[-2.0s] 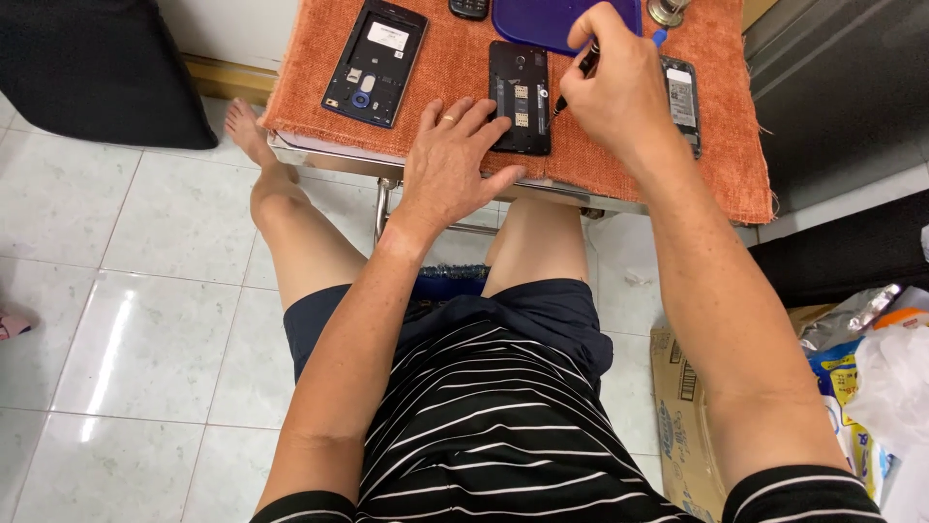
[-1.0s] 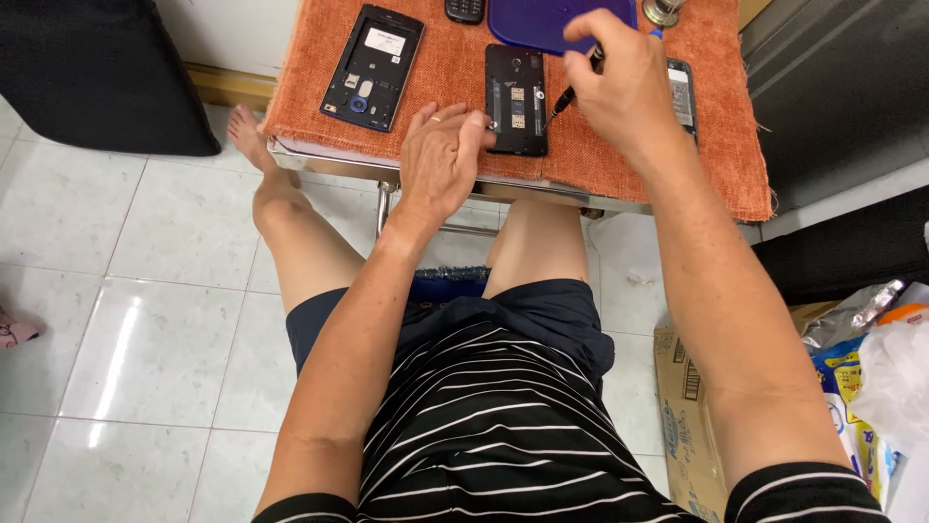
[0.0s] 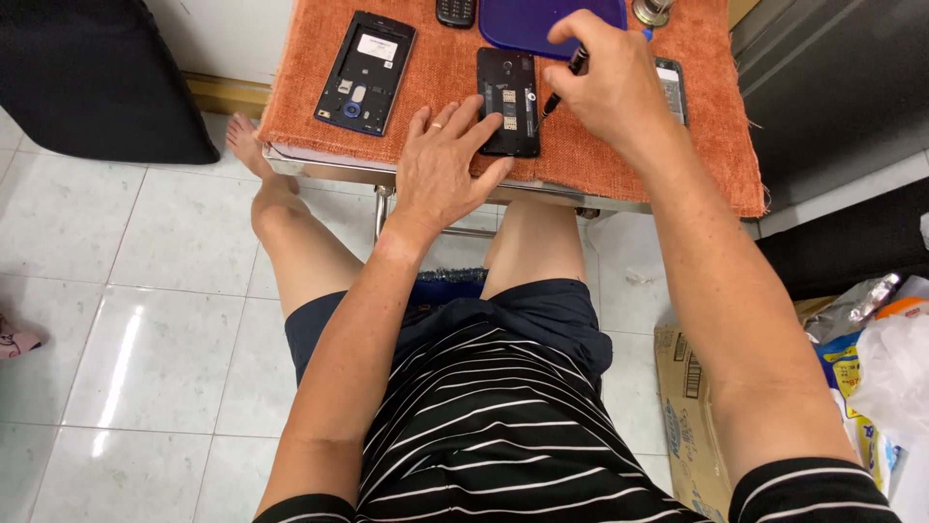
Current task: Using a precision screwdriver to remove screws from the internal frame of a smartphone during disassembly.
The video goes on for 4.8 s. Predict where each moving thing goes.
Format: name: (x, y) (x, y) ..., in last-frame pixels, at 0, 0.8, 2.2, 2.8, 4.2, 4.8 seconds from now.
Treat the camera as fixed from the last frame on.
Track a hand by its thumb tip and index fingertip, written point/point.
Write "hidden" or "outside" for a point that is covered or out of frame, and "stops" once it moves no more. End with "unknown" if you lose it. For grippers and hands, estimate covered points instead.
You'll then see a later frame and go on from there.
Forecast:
left hand: (509, 160)/(497, 119) (518, 179)/(498, 127) stops

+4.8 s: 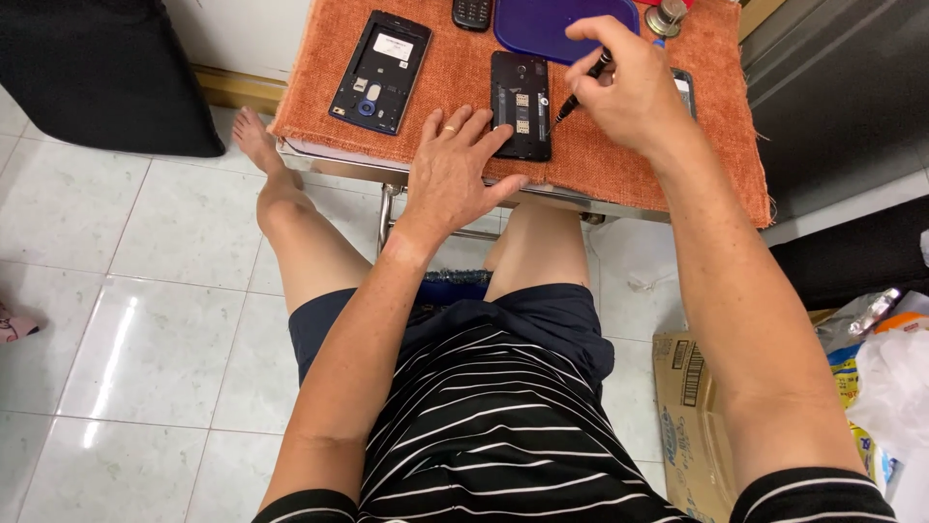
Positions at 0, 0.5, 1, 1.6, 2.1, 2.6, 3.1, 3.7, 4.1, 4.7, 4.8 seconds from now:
right hand: (583, 67)/(566, 40) (581, 80)/(559, 39) (573, 76)/(555, 39) (571, 74)/(577, 53) (571, 73)/(571, 51) (587, 76)/(568, 47) (587, 76)/(578, 52) (564, 69)/(567, 61) (559, 72)/(569, 57) (580, 77)/(556, 38) (567, 75)/(558, 53)

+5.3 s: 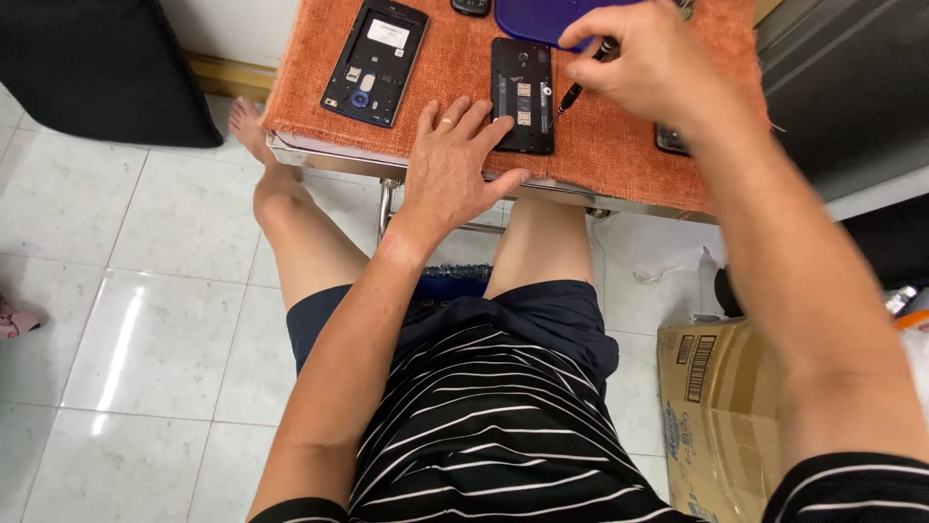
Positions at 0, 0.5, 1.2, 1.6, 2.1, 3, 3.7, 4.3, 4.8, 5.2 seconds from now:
black precision screwdriver: (588, 71) (584, 96) hidden hidden hidden (591, 100) (596, 86) (599, 87) (595, 84) (587, 92)
left hand: (527, 172)/(509, 123) (525, 166)/(516, 109) (537, 150)/(518, 106) (535, 153)/(511, 103) (535, 149)/(512, 106) (533, 151)/(511, 105) (532, 152)/(510, 104) (533, 151)/(511, 93) (532, 155)/(503, 74) (522, 156)/(510, 83)
right hand: (573, 61)/(565, 46) (592, 100)/(557, 102) (592, 74)/(597, 89) (593, 88)/(559, 97) (565, 91)/(608, 92) (580, 107)/(557, 98) (577, 101)/(555, 83) (574, 104)/(565, 84) (566, 96)/(554, 76) (577, 105)/(554, 92)

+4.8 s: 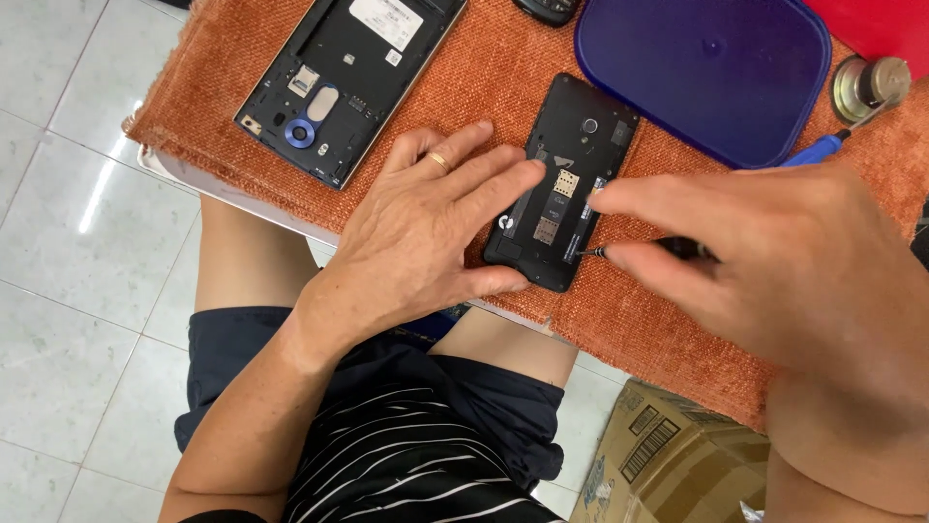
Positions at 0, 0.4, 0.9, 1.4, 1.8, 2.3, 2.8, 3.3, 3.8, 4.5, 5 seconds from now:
black precision screwdriver: (663, 248) (645, 260) (643, 251) (653, 255) (656, 247) (660, 258) (641, 256) (645, 258) (650, 259) (650, 258) (642, 261)
left hand: (535, 283)/(533, 166) (522, 275)/(538, 184) (518, 283)/(539, 199) (526, 271)/(537, 205) (529, 267)/(535, 206) (530, 275)/(532, 210) (522, 276)/(526, 216) (524, 273)/(526, 215) (524, 269)/(525, 213) (531, 261)/(528, 207) (531, 258)/(527, 207)
right hand: (614, 239)/(608, 203) (622, 265)/(596, 234) (601, 267)/(613, 217) (594, 249)/(603, 242) (599, 245)/(617, 224) (594, 242)/(633, 262) (611, 258)/(589, 212) (597, 255)/(592, 211) (612, 244)/(594, 215) (589, 259)/(646, 263) (617, 254)/(603, 247)

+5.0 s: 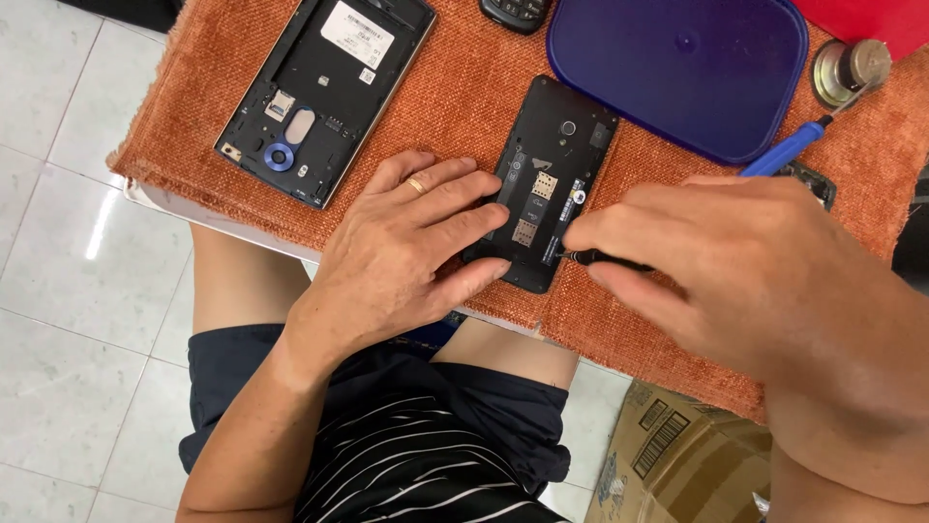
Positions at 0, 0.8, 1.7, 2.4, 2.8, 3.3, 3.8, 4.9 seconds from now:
right hand: (597, 254)/(582, 248) (603, 266)/(564, 232) (599, 251)/(645, 272) (603, 254)/(614, 263) (606, 256)/(578, 248) (591, 258)/(578, 242) (595, 286)/(552, 257) (608, 252)/(599, 253)

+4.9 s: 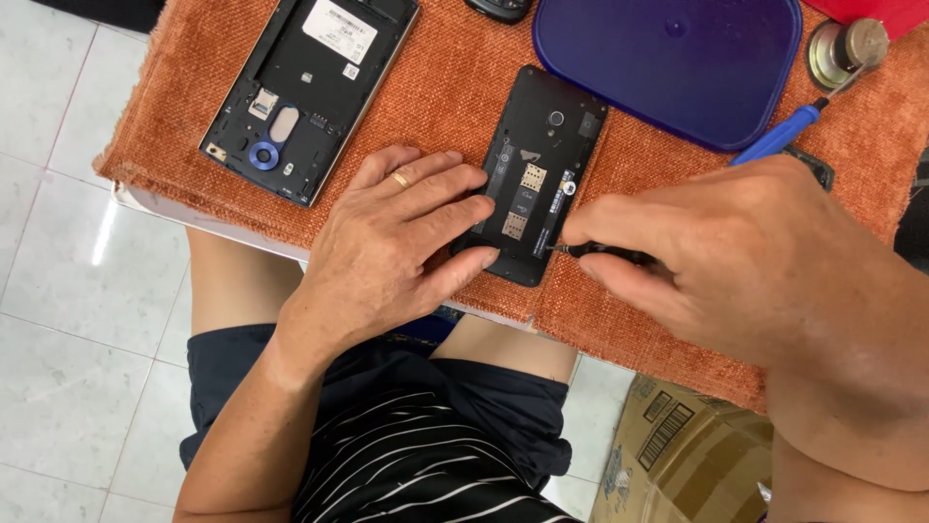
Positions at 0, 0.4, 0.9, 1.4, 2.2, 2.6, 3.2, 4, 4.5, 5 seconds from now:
right hand: (597, 244)/(588, 246) (573, 270)/(604, 258) (562, 254)/(568, 240) (558, 228)/(622, 237) (568, 232)/(582, 231) (572, 242)/(567, 228) (600, 246)/(561, 232) (592, 248)/(556, 225) (580, 247)/(625, 254) (596, 242)/(572, 218)

